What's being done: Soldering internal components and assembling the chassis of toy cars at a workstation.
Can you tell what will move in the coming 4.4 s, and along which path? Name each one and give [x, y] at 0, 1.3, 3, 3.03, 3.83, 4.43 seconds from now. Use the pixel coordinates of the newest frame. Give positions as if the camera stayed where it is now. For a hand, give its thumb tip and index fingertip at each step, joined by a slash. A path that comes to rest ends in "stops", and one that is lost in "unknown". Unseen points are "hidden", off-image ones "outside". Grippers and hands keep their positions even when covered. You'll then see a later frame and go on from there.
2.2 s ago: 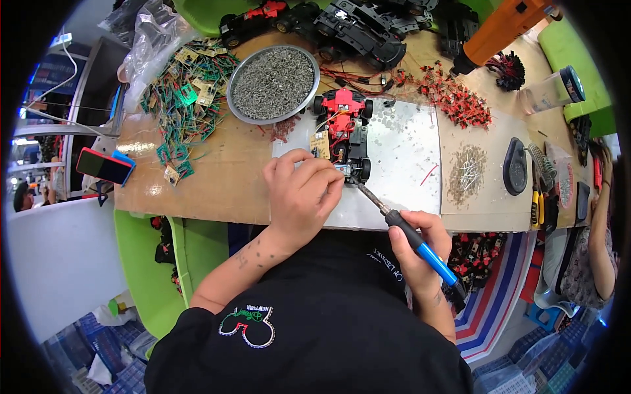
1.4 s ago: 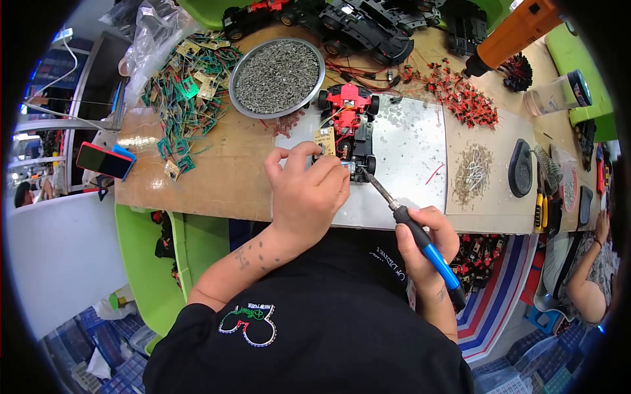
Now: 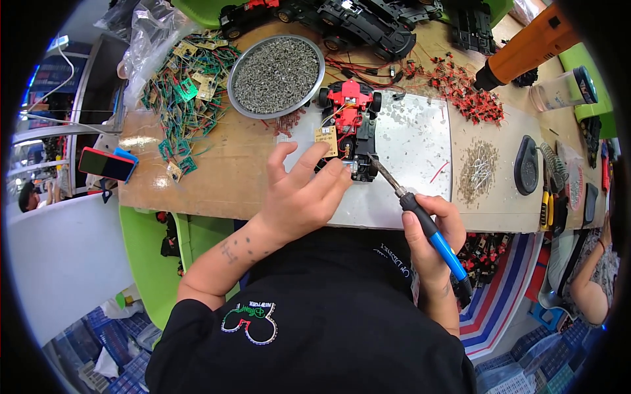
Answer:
blue and black soldering iron: [429, 229] [376, 197] [365, 194] [368, 194] [466, 224] [573, 234]
left hand: [340, 182]/[346, 172] [250, 131]/[246, 125] [342, 185]/[348, 174] [343, 185]/[348, 174] [334, 177]/[324, 162] [317, 166]/[320, 141]
right hand: [402, 213]/[417, 197] [399, 200]/[413, 181] [391, 198]/[400, 184] [394, 199]/[404, 184] [445, 205]/[454, 193] [565, 202]/[566, 204]

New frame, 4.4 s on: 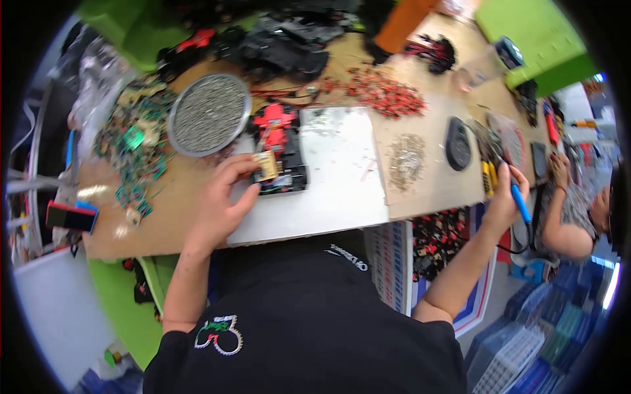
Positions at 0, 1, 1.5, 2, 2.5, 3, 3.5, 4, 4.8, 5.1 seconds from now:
blue and black soldering iron: [516, 192] [503, 179] stops
red and black toy car chassis: [278, 148] [282, 166] stops
small tan circuit board: [264, 165] [276, 178] [289, 170] [285, 169] [289, 169] [290, 169] [290, 170] [289, 168] [289, 160] [288, 160]
orange electric screwdriver: [402, 22] [402, 22] [402, 22] [402, 22] [402, 22] [402, 22] [402, 22] [402, 22] [348, 111] [343, 127]
left hand: [257, 189]/[256, 166] [263, 198]/[267, 178] [272, 187]/[279, 168] [268, 188]/[274, 169] [221, 126]/[217, 115] [210, 121]/[206, 118] [271, 169]/[269, 161] [283, 175]/[285, 165] [292, 176]/[282, 172] [290, 175]/[283, 169]
right hand: [505, 167]/[507, 168] [311, 186]/[301, 176] [315, 188]/[303, 181] [292, 183]/[290, 154] [291, 185]/[292, 155] [293, 185]/[292, 156] [293, 184]/[291, 154] [407, 29]/[445, 13] [358, 123]/[295, 81] [327, 143]/[293, 94]

